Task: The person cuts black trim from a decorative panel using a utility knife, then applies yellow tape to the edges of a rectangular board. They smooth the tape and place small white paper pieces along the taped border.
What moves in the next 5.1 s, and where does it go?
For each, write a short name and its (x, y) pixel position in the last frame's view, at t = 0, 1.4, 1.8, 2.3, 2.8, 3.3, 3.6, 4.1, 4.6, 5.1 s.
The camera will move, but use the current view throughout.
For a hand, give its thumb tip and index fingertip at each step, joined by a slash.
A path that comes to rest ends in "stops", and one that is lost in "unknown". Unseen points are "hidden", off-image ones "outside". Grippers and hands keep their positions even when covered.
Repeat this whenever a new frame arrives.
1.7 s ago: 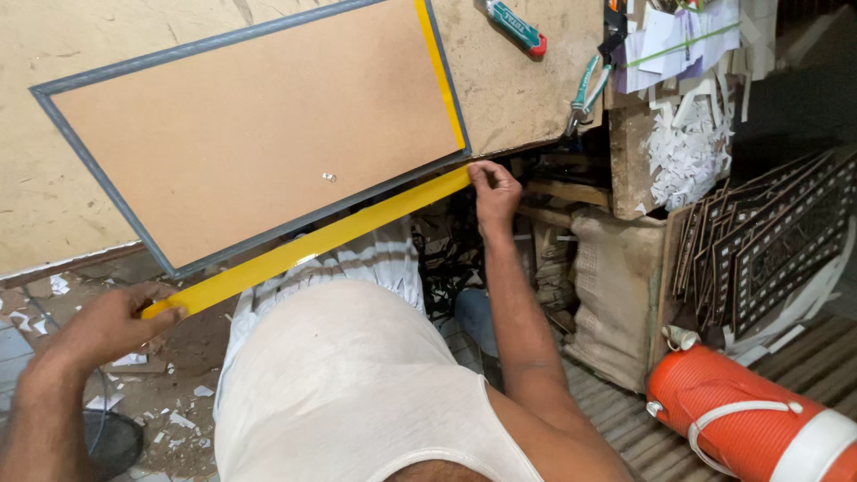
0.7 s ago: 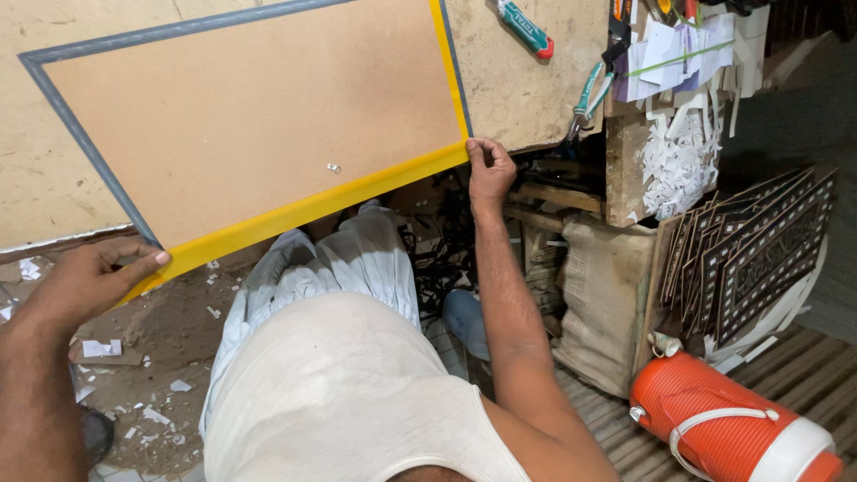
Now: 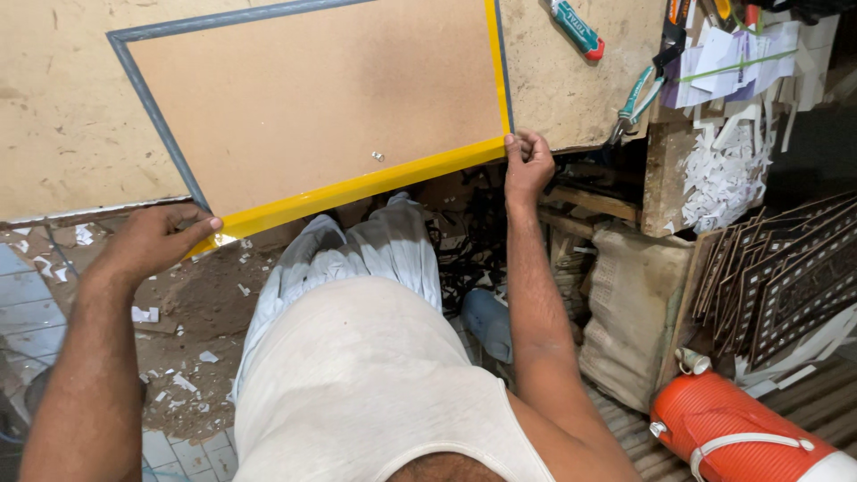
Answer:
roll of yellow tape: (194, 241) (219, 242) (231, 239) (241, 237) (210, 227) (207, 177) (212, 178) (221, 192) stops
teal utility knife with red end: (576, 28) (568, 17) (312, 202) (263, 249) (324, 160) (322, 81) stops
left hand: (216, 225)/(210, 226) (246, 226)/(228, 224) (248, 222)/(242, 217) (244, 220)/(245, 216) (224, 226)/(213, 212) (280, 219)/(236, 186) (280, 215)/(249, 184) (267, 222)/(254, 196) (277, 224)/(254, 198) (270, 223)/(245, 204)
right hand: (511, 134)/(522, 131) (566, 29)/(567, 16) (318, 219)/(315, 173) (268, 267)/(250, 226) (312, 178)/(319, 139) (303, 204)/(264, 195) (362, 179)/(324, 176) (514, 119)/(490, 114) (300, 210)/(270, 189) (531, 119)/(518, 104)

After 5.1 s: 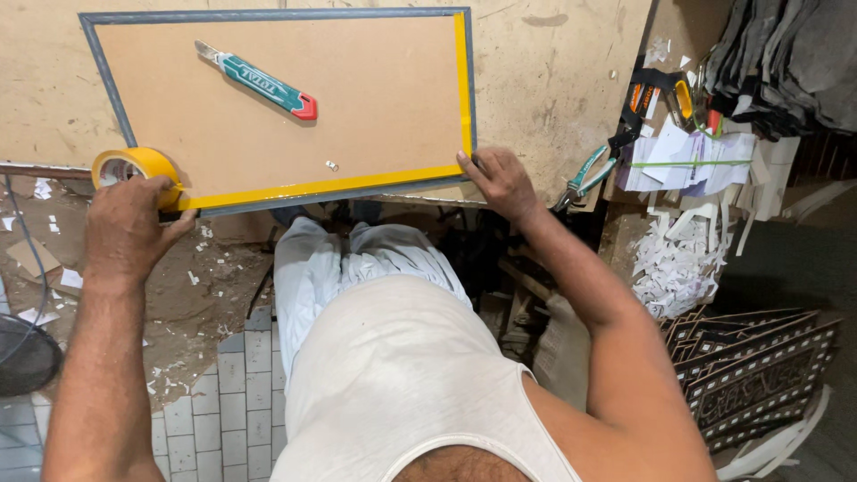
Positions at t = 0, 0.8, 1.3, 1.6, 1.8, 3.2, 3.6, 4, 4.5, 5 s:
roll of yellow tape: (137, 178) (136, 222) (148, 223) (166, 252) (170, 237) (162, 226) (158, 226) (161, 227) (157, 227) (119, 251)
teal utility knife with red end: (264, 84) (264, 84) (264, 84) (264, 84) (264, 84) (264, 84) (261, 91) (194, 202) (195, 209) (255, 127)
left hand: (192, 215)/(165, 192) (154, 218)/(127, 198) (163, 222)/(122, 193) (179, 239)/(169, 231) (176, 228)/(183, 225) (157, 204)/(169, 209) (155, 206)/(168, 215) (157, 208)/(168, 212) (155, 209)/(164, 209) (136, 239)/(116, 237)
right hand: (474, 170)/(460, 153) (236, 200)/(223, 170) (143, 165)/(150, 158) (142, 35)/(153, 34) (117, 29)/(122, 21) (155, 177)/(99, 88) (247, 119)/(265, 81) (194, 215)/(180, 194) (185, 222)/(182, 205) (223, 150)/(218, 117)

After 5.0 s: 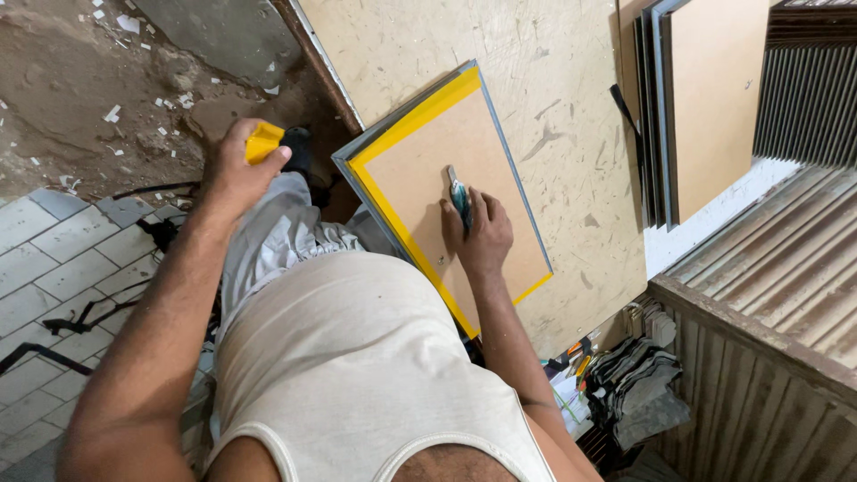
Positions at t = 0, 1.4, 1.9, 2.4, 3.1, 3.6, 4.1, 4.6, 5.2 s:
roll of yellow tape: (262, 143) (317, 148) (359, 153) (497, 223) (478, 144) (479, 147) (488, 157) (489, 57) (461, 67)
left hand: (290, 154)/(272, 132) (353, 165)/(335, 141) (382, 164)/(371, 138) (495, 243)/(507, 212) (486, 157)/(483, 142) (488, 153)/(484, 143) (494, 158)/(489, 148) (496, 96)/(490, 78) (463, 74)/(461, 68)
right hand: (446, 203)/(467, 189) (360, 172)/(365, 145) (463, 151)/(475, 134) (513, 237)/(514, 242) (548, 281)/(542, 285) (545, 281)/(553, 289) (506, 249)/(545, 264) (512, 254)/(550, 273) (512, 254)/(550, 273)

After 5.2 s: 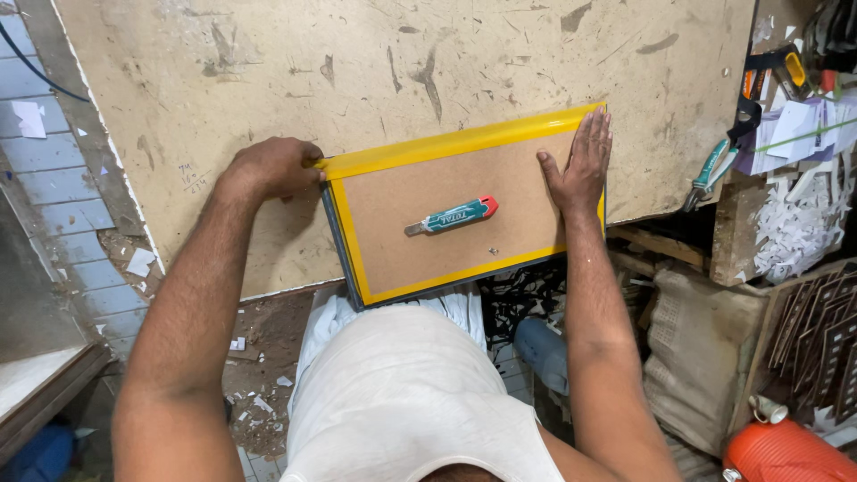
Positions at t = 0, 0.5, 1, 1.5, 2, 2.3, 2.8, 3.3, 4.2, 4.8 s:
roll of yellow tape: (313, 170) (318, 165) (315, 164) (316, 163) (312, 162) (239, 142) (238, 149) stops
teal utility knife with red end: (455, 216) (455, 216) (448, 217) (348, 204) (349, 224) (399, 218) (402, 227) (402, 227) (402, 227) (527, 154)
left hand: (318, 179)/(316, 165) (320, 177)/(318, 161) (320, 179)/(312, 166) (321, 178)/(314, 162) (314, 173)/(307, 161) (280, 145)/(280, 133) (372, 179)/(367, 165) (362, 170)/(357, 164) (360, 167)/(355, 161) (577, 172)/(524, 154)
right hand: (537, 152)/(591, 113) (337, 219)/(388, 156) (443, 238)/(454, 209) (346, 227)/(362, 216) (347, 240)/(362, 233) (388, 237)/(408, 215) (397, 183)/(389, 158) (583, 121)/(586, 114) (600, 119)/(603, 125) (728, 206)/(734, 210)

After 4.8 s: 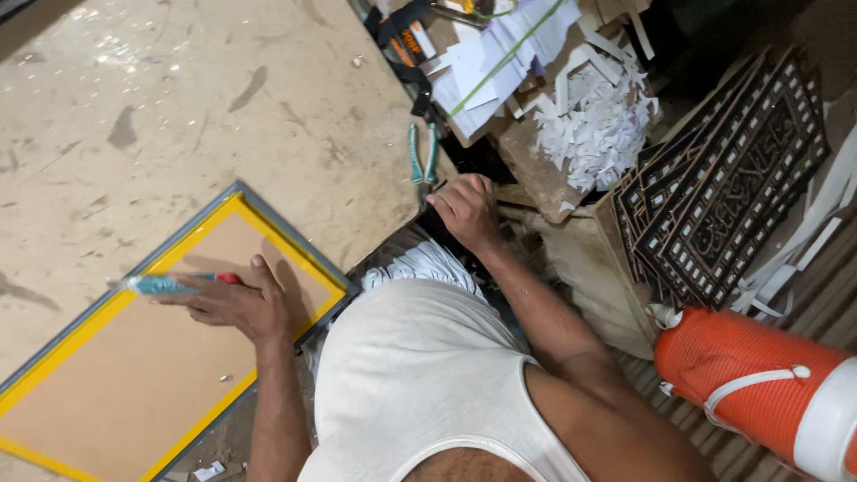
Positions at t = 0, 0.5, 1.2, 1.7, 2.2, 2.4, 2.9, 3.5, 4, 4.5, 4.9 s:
rectangular board with grey frame: (161, 341) (177, 349) (128, 365) (7, 405) outside outside outside (54, 396) (157, 339) (185, 326) (185, 326)
teal utility knife with red end: (174, 284) (236, 100) stops
small white paper piece: hidden hidden hidden hidden hidden (174, 137) (144, 173) (203, 232) (278, 236) (279, 219) (276, 215)
left hand: (255, 258)/(176, 282) (298, 335)/(254, 309) (185, 370)/(161, 327) (172, 219)/(132, 210) (141, 199)/(93, 187) (149, 200)/(77, 189) (121, 194)/(65, 183) (197, 261)/(166, 239) (236, 351)/(214, 323) (298, 242)/(273, 219) (296, 232)/(277, 227)
right hand: (431, 198)/(441, 198) outside unknown

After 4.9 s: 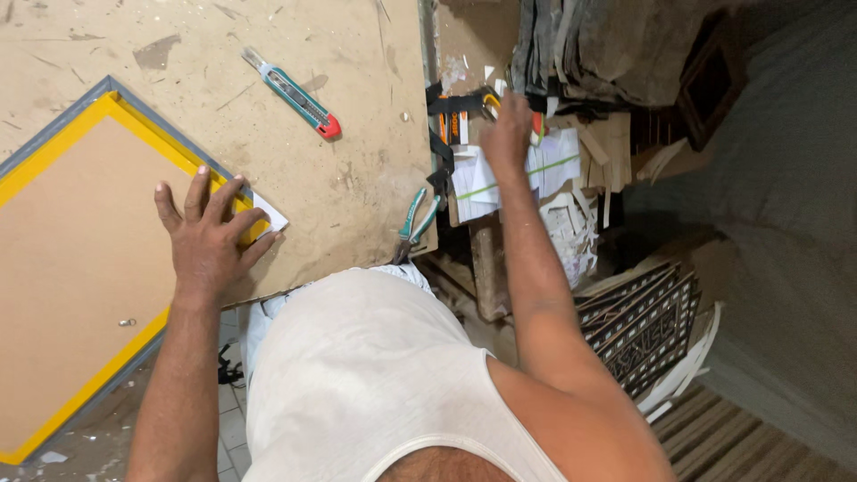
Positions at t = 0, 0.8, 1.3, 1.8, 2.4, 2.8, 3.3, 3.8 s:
metal staple gun with yellow grip: (493, 104) (341, 193) (333, 189) (342, 192) (342, 192) (318, 218) (277, 245) (268, 251)
loose green plastic strap: hidden (370, 78) (340, 136) (415, 207) (411, 15) stops
right hand: (485, 122)/(494, 90) (369, 175)/(340, 173) (327, 222)/(344, 176) (529, 134)/(483, 195) (351, 162)/(388, 123) (334, 223)/(355, 208) (294, 246)/(321, 239) (287, 243)/(315, 239)

